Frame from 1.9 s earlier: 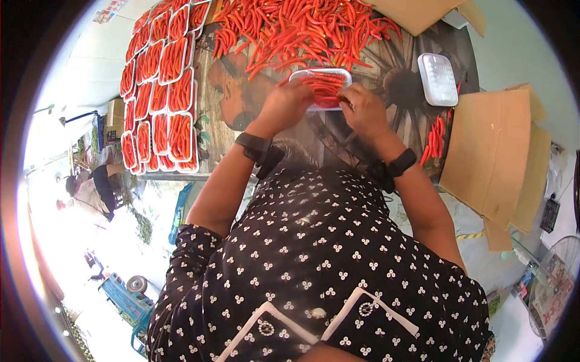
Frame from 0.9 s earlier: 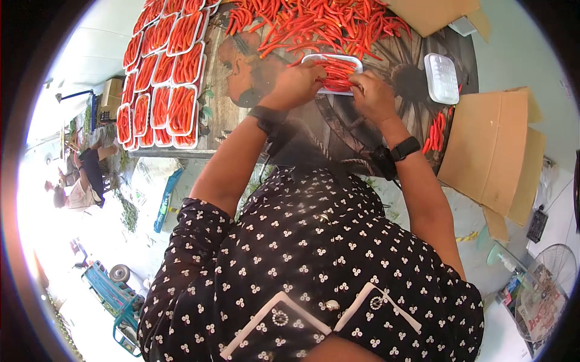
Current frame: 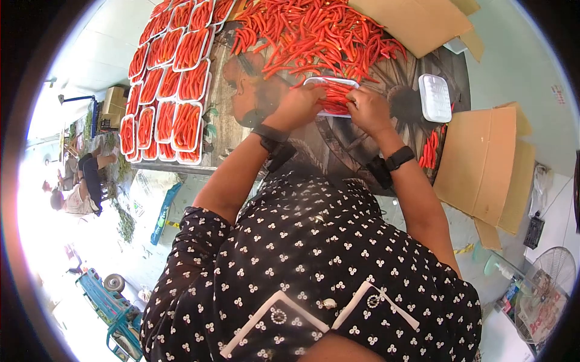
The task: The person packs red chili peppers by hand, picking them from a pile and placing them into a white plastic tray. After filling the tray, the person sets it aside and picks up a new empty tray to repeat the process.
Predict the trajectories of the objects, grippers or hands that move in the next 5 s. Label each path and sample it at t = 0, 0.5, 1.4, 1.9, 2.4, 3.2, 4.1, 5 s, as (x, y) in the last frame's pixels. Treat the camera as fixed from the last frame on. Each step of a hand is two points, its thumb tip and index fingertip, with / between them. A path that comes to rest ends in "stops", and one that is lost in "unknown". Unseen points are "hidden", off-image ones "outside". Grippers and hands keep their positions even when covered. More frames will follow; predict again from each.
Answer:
left hand: (320, 105)/(322, 98) (320, 104)/(324, 96) (322, 107)/(326, 97) (326, 107)/(327, 97) (326, 108)/(325, 100) (304, 74)/(302, 69) (313, 95)/(314, 93) (315, 96)/(323, 89)
right hand: (349, 104)/(349, 98) (347, 102)/(346, 99) (346, 101)/(346, 103) (344, 115)/(346, 100) stops

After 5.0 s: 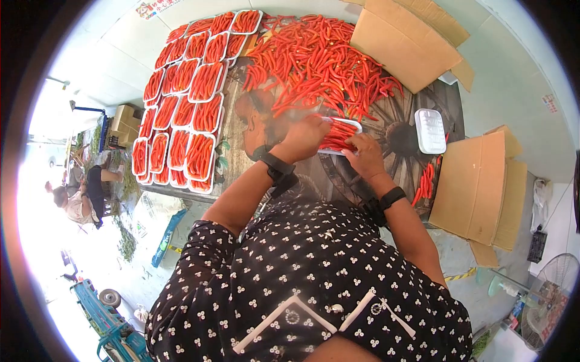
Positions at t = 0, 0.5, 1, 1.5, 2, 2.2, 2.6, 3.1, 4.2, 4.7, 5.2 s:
red chili pepper: hidden hidden hidden hidden (360, 112) (374, 118) (352, 132) (346, 136) hidden hidden hidden
left hand: (320, 135)/(328, 128) (321, 136)/(325, 134) (321, 137)/(324, 136) (321, 138)/(326, 134) (322, 137)/(323, 137) (323, 137)/(324, 135) (332, 136)/(336, 132) (331, 134)/(335, 130) (332, 139)/(335, 136) (332, 137)/(338, 134) (309, 118)/(311, 113)
right hand: (344, 152)/(349, 145) (344, 152)/(349, 145) (345, 152)/(348, 143) (368, 121)/(368, 113) (364, 113)/(363, 105) (377, 116)/(378, 109) (360, 136)/(361, 130) (357, 141)/(356, 133) (355, 136)/(354, 137) (355, 138)/(354, 136) (362, 138)/(360, 133)

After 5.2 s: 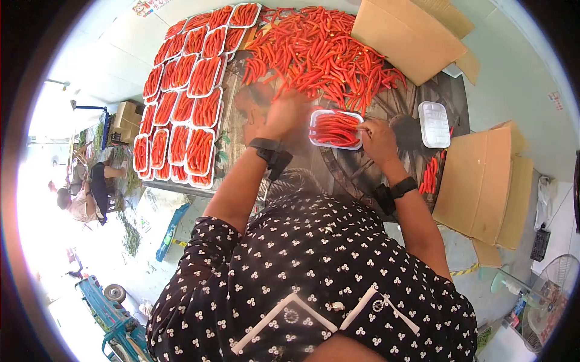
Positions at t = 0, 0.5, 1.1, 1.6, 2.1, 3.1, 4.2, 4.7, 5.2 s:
red chili pepper: hidden hidden hidden hidden hidden hidden (369, 109) (346, 113) (342, 116)
left hand: (309, 111)/(311, 106) (282, 111)/(279, 107) (327, 117)/(325, 112) (325, 121)/(325, 120) (303, 126)/(302, 122) (312, 125)/(314, 121) (315, 124)/(315, 124) (326, 117)/(326, 115) (331, 118)/(331, 117)
right hand: (364, 131)/(361, 126) (360, 132)/(359, 126) (350, 127)/(347, 119) (340, 131)/(339, 120) (341, 130)/(339, 120) (342, 130)/(340, 119) (369, 112)/(374, 111) (359, 126)/(361, 120) (355, 124)/(355, 120)

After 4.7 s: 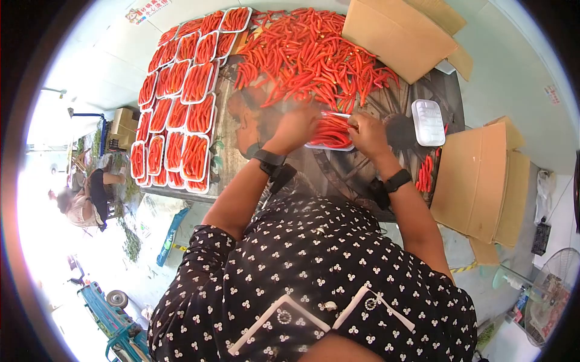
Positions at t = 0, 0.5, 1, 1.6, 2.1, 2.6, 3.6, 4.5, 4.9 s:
red chili pepper: hidden hidden hidden hidden hidden (299, 96) (333, 104) (328, 117) (328, 119)
left hand: (317, 120)/(317, 117) (322, 120)/(323, 119) (322, 119)/(324, 119) (319, 118)/(323, 114) (310, 115)/(314, 108) (302, 112)/(301, 105) (329, 113)/(331, 107) (324, 114)/(324, 108) (320, 114)/(322, 110)
right hand: (351, 127)/(352, 121) (347, 125)/(347, 121) (347, 122)/(345, 119) (342, 124)/(338, 117) (342, 124)/(339, 117) (340, 123)/(339, 120) (334, 115)/(332, 110) (347, 121)/(343, 116) (344, 122)/(339, 116)

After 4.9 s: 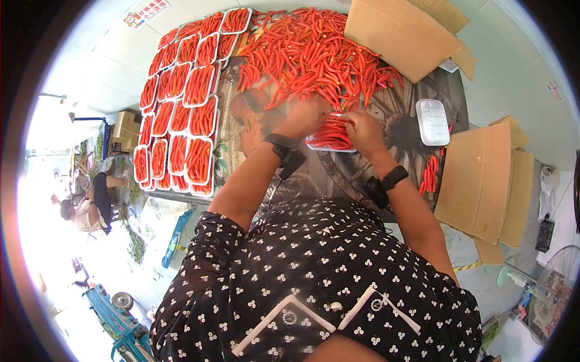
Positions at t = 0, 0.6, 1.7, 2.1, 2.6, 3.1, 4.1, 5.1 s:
red chili pepper: hidden hidden hidden hidden hidden hidden (378, 110) (342, 138)
left hand: (324, 115)/(326, 112) (322, 117)/(325, 114) (314, 140)/(311, 132) (314, 138)/(312, 137) (324, 141)/(322, 140) (311, 132)/(309, 131) (312, 129)/(310, 127) (327, 139)/(325, 134)
right hand: (348, 123)/(344, 117) (342, 125)/(338, 118) (348, 134)/(346, 125) (347, 138)/(346, 126) (347, 144)/(347, 133) (370, 135)/(370, 127) (375, 114)/(376, 110) (356, 143)/(357, 139)

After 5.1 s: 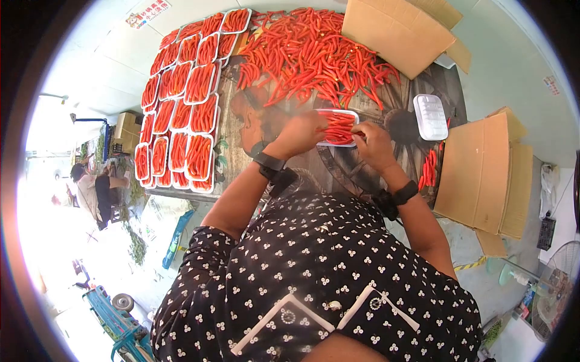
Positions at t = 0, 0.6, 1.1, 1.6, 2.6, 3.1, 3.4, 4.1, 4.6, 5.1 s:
white plastic tray of red chili peppers: (333, 128) (333, 128) (333, 128) (333, 128) (333, 128) (333, 128) (333, 128) (332, 132) (218, 101) (140, 127)
left hand: (325, 133)/(324, 128) (324, 138)/(319, 132) (324, 135)/(323, 132) (325, 132)/(322, 131) (335, 144)/(331, 111) (333, 143)/(331, 111) (333, 144)/(331, 109) (328, 150)/(339, 115) (234, 109)/(214, 80) (151, 127)/(130, 122)
right hand: (355, 136)/(355, 133) (341, 133)/(341, 130) (350, 138)/(350, 133) (349, 134)/(349, 131) (329, 147)/(336, 111) (329, 146)/(335, 108) (330, 149)/(336, 109) (349, 157)/(364, 120) stops

